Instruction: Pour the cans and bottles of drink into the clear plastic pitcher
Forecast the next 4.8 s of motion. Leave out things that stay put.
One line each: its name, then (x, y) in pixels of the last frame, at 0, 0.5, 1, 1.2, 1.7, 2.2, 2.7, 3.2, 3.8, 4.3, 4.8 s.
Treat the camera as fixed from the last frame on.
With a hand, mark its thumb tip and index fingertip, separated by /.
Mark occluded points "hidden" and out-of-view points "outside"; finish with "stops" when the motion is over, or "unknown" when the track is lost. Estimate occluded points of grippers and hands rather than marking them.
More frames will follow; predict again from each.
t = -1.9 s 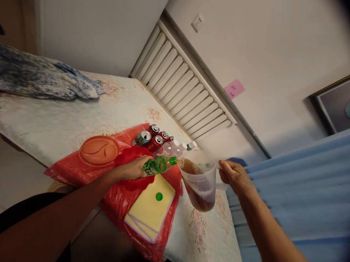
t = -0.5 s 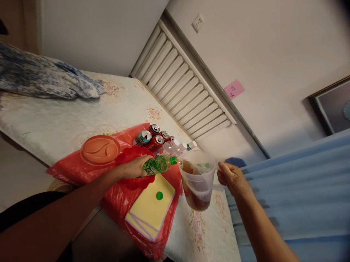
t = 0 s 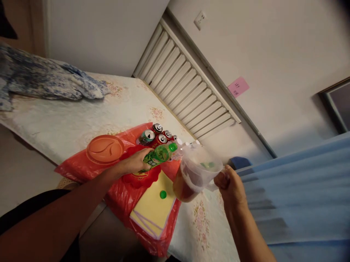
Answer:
clear plastic pitcher: (194, 173) (172, 159) (158, 151) stops
green tea bottle: (159, 155) (150, 137) (140, 128) (140, 128) (140, 128) (140, 128) (137, 137) (171, 189) (176, 189) stops
green bottle cap: (163, 194) (163, 194) (163, 194) (163, 194) (164, 195) (165, 196) (166, 196) hidden hidden (205, 187) (206, 183)
left hand: (149, 167)/(157, 154) (147, 150)/(146, 135) (140, 143)/(134, 130) (140, 143)/(134, 130) (140, 144)/(135, 131) (141, 144)/(134, 131) (138, 153)/(130, 140) (160, 200)/(165, 181) (166, 200)/(172, 184) (167, 200)/(174, 183) (168, 200)/(175, 183)
right hand: (225, 164)/(228, 180) (206, 158)/(205, 170) (182, 157)/(180, 169) (182, 160)/(177, 170) (166, 194)/(171, 185) (163, 198)/(164, 194) (163, 197)/(164, 195) (166, 198)/(164, 197) (177, 197)/(177, 193) (199, 189)/(201, 182) (199, 185)/(200, 180)

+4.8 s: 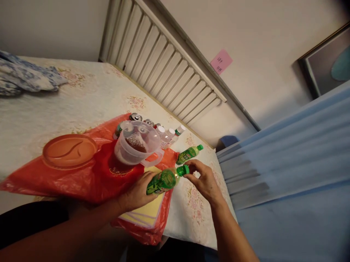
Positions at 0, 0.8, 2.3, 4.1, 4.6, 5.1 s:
green tea bottle: (164, 180) (164, 181) (166, 180) (196, 164) stops
green bottle cap: (186, 170) (184, 172) (184, 170) (209, 159) stops
left hand: (155, 192)/(161, 174) (156, 193)/(161, 175) (157, 193)/(161, 175) (157, 198)/(164, 188) stops
right hand: (182, 173)/(184, 167) (181, 173)/(179, 170) (177, 181)/(180, 166) (193, 165)/(196, 165) (185, 170)/(189, 168) (185, 170)/(189, 167)

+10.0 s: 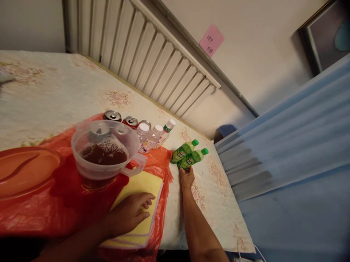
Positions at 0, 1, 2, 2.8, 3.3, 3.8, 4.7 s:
green tea bottle: (192, 159) (181, 169) stops
clear water bottle with green and white label: (164, 134) (164, 134) (166, 141) (160, 184) (160, 189) (160, 196) (161, 208)
white bottle cap: (172, 123) (172, 123) (176, 132) (182, 173) (185, 166) hidden hidden
left hand: (145, 213)/(154, 200) (144, 210)/(151, 197) (144, 210)/(151, 197) (144, 210)/(147, 177) (139, 221)/(145, 185) (133, 234)/(144, 192) outside/(134, 217)
right hand: (181, 167)/(186, 165) (184, 172)/(185, 167) (172, 134)/(172, 129) (167, 184)/(167, 175) (179, 172)/(175, 161) (141, 199)/(141, 186) (140, 151)/(142, 167)

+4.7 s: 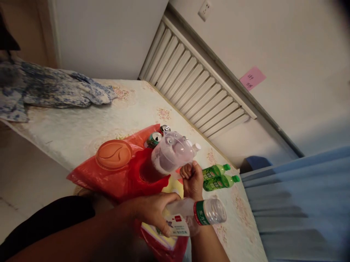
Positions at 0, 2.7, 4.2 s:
clear plastic pitcher: (168, 156) (209, 173) (211, 173)
clear water bottle with green and white label: (191, 216) (167, 160) (167, 160)
left hand: (169, 240)/(179, 211) (158, 175)/(161, 162) (157, 176)/(160, 163)
right hand: (194, 161)/(191, 173) (231, 150)/(239, 164) (228, 148)/(239, 161)

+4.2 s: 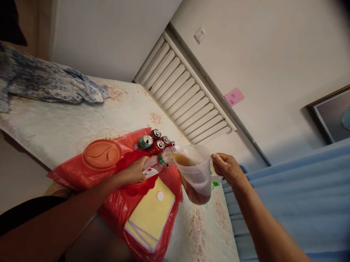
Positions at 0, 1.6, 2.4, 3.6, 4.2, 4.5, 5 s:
clear plastic pitcher: (195, 175) (195, 175) (187, 174) (156, 158) stops
clear water bottle with green and white label: (156, 164) (156, 164) (156, 157) (132, 135) (137, 172) (159, 213) (178, 239)
white bottle cap: (160, 196) (160, 196) (160, 196) (160, 196) (162, 199) (182, 207) (228, 239)
left hand: (145, 178)/(149, 165) (144, 178)/(149, 166) (149, 172)/(152, 158) (136, 150)/(127, 138) (142, 189)/(132, 165) (160, 236)/(153, 200) outside/(172, 226)
right hand: (210, 154)/(218, 165) (211, 154)/(219, 166) (216, 165)/(218, 179) (178, 173)/(173, 172) (160, 201)/(160, 194) (180, 207)/(178, 202) (226, 243)/(219, 223)

